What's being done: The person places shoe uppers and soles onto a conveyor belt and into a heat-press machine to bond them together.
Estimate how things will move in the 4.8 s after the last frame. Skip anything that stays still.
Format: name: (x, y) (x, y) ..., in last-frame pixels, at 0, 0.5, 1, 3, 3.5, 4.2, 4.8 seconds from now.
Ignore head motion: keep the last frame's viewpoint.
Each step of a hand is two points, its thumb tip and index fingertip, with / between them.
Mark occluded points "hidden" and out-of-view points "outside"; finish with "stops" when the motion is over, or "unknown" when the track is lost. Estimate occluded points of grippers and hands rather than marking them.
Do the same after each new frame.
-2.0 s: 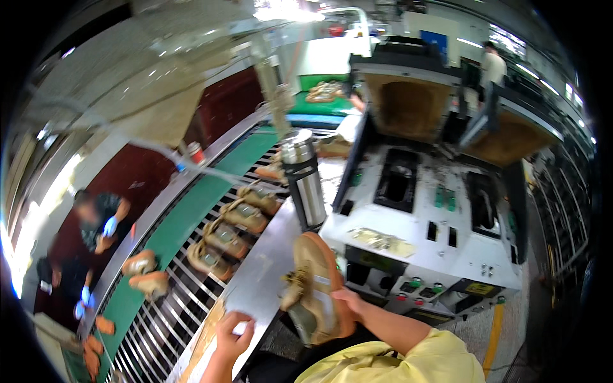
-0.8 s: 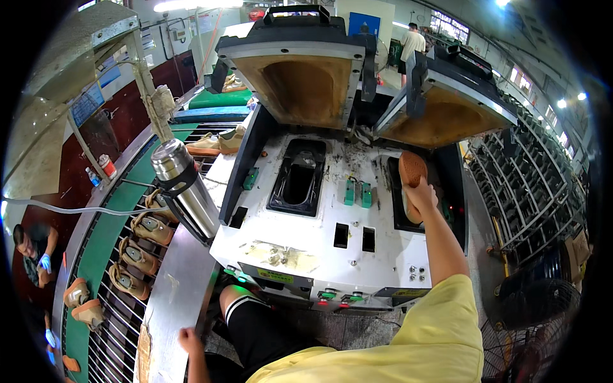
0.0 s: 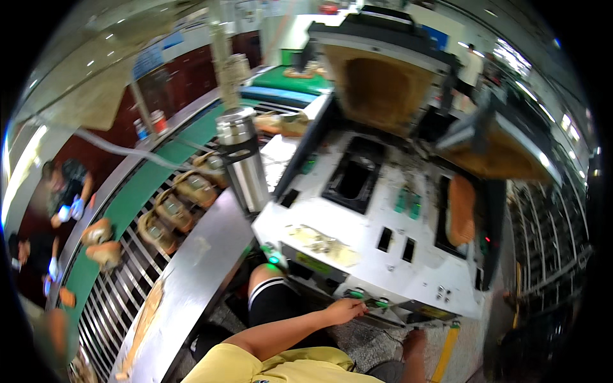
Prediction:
tan sneaker with gum sole: (103, 254) (103, 254) (103, 254) (157, 302) (249, 278) (366, 168) (358, 166)
left hand: (360, 305)/(360, 309) (164, 301)/(164, 300) (117, 273)/(126, 275) (170, 334)/(171, 325) (222, 311)/(220, 310) (173, 328)/(177, 336) (168, 327)/(173, 335)
right hand: (416, 329)/(412, 332) (206, 293)/(203, 284) (177, 283)/(173, 268) (185, 290)/(164, 304) (286, 273)/(255, 272) (358, 155)/(386, 147) (334, 188)/(352, 166)

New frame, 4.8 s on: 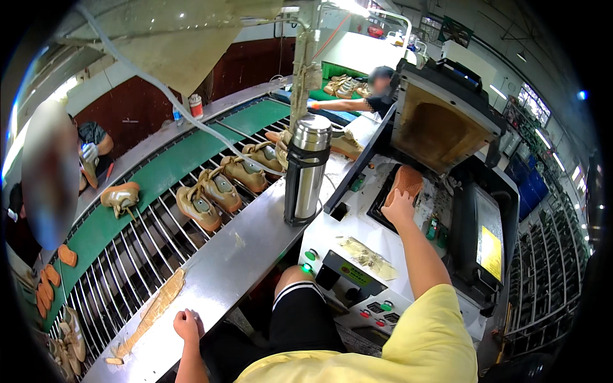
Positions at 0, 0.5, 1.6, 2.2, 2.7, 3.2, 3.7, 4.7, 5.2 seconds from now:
tan sneaker with gum sole: hidden hidden (483, 247) (483, 247) (483, 247) (483, 247) (475, 242) (388, 282) (204, 276)
left hand: (185, 311)/(189, 319) (292, 255)/(302, 258) (207, 290)/(206, 292) (207, 289)/(207, 291) (208, 290)/(207, 293) (202, 294)/(201, 297) (212, 296)/(212, 298) (327, 312)/(335, 300) (197, 291)/(201, 283)
right hand: (381, 205)/(399, 189) (384, 227)/(383, 212) outside outside outside (489, 256)/(493, 248) (469, 240)/(487, 236) (415, 295)/(400, 269) (241, 290)/(240, 279)

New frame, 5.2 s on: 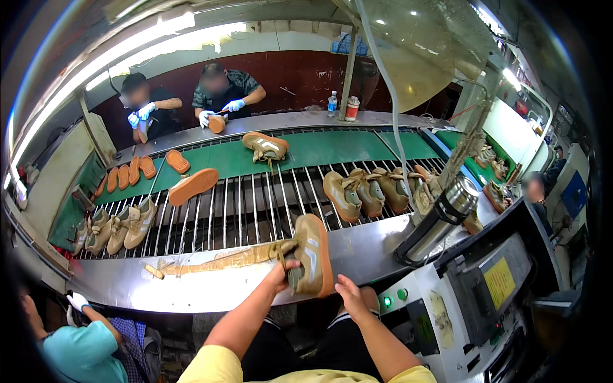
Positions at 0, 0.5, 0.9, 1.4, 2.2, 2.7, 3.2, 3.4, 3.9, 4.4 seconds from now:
tan sneaker with gum sole: (310, 256) (315, 201) stops
tan sneaker with gum sole: (265, 146) (265, 146) (265, 146) (271, 148) (268, 178) (287, 282) (315, 342) (342, 342) (388, 344) (391, 361)
left hand: (298, 264)/(302, 259) (328, 203)/(309, 195) (289, 169)/(282, 158) (289, 167)/(281, 160) (267, 190)/(264, 193) (298, 317)/(283, 318) (277, 369)/(285, 371) (299, 376)/(310, 375) (358, 350)/(356, 335) (339, 347)/(335, 346)
right hand: (336, 285)/(338, 275) (265, 253)/(262, 243) (248, 257)/(249, 259) (250, 251)/(252, 255) (247, 242)/(249, 246) (319, 276)/(289, 267) (341, 324)/(313, 315) (362, 323)/(336, 311) (399, 337)/(373, 316) (403, 348)/(373, 331)

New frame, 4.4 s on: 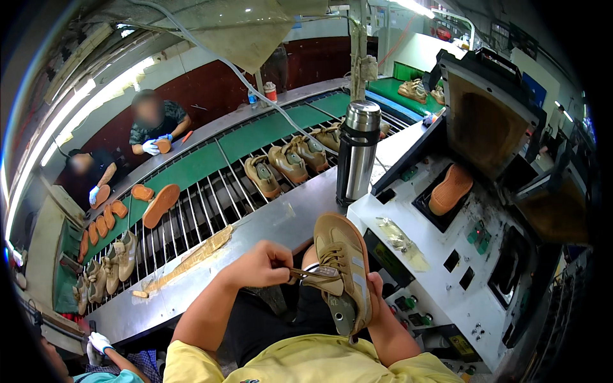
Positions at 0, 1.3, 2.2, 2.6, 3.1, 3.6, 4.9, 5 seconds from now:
tan sneaker with gum sole: (450, 189) (450, 189) (450, 189) (450, 189) (453, 189) (465, 197) (248, 207) (248, 207)
tan sneaker with gum sole: (342, 273) (524, 252) (519, 257) (519, 257) hidden hidden hidden hidden
left hand: (288, 275)/(287, 276) (252, 246)/(255, 254) (417, 328)/(415, 329) (330, 267)/(332, 269) (230, 285)/(234, 287) (234, 277)/(237, 279) (214, 190)/(212, 188) (213, 182)/(211, 180)
right hand: (371, 269)/(335, 262) (522, 245)/(532, 240) (474, 377)/(469, 373) (417, 299)/(418, 302) (446, 180)/(472, 178) (453, 205)/(479, 211) (276, 214)/(276, 206) (277, 214)/(276, 206)

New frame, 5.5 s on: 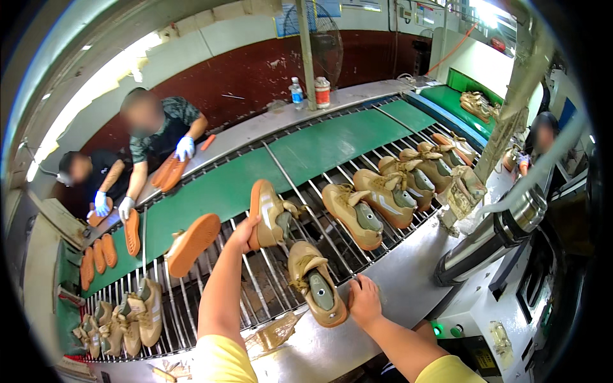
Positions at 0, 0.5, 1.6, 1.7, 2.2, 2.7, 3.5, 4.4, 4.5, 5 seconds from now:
tan sneaker with gum sole: (317, 283) (317, 283) (317, 283) (317, 283) (316, 271) (312, 246) (319, 235) (335, 236) stops
tan sneaker with gum sole: (269, 214) outside (551, 266) (541, 268) (549, 271) (549, 271) (549, 271) hidden hidden hidden
left hand: (259, 216)/(261, 216) outside (315, 355)/(309, 343) (324, 345)/(308, 327) (326, 289)/(296, 279) (326, 264)/(299, 249) (332, 259)/(303, 252) (338, 333)/(332, 326) (342, 336)/(336, 329) (331, 327)/(326, 321)
right hand: (351, 291)/(352, 283) (339, 324)/(341, 312) (551, 256)/(564, 253) (540, 257)/(555, 253) (516, 293)/(530, 278) (448, 312)/(448, 293) (442, 332)/(448, 311) unknown

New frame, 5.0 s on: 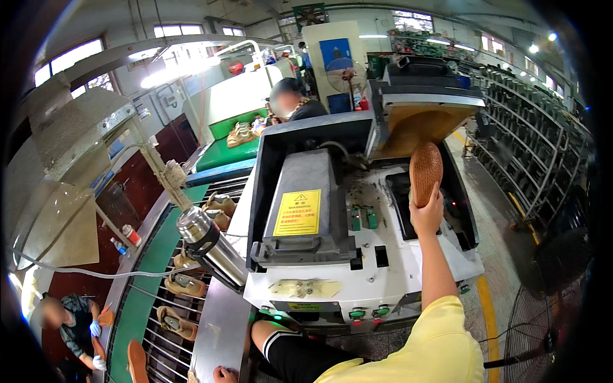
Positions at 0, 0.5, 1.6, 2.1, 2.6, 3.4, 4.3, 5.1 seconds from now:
tan sneaker with gum sole: (425, 175) (418, 232) (164, 353) (172, 340) stops
tan sneaker with gum sole: (137, 361) (137, 361) (137, 361) (137, 361) (135, 358) outside (316, 345) (303, 328)
left hand: (221, 367)/(220, 366) (232, 367)/(232, 366) (161, 352)/(161, 353) (168, 363)/(168, 365) (150, 368)/(137, 360) outside (300, 366)/(321, 349) (299, 364)/(311, 370)
right hand: (415, 202)/(437, 181) (416, 244)/(441, 216) (247, 370)/(249, 366) (213, 374)/(201, 364) (211, 374)/(202, 367) (193, 375)/(192, 373) (321, 319)/(296, 323) (328, 305)/(294, 313)

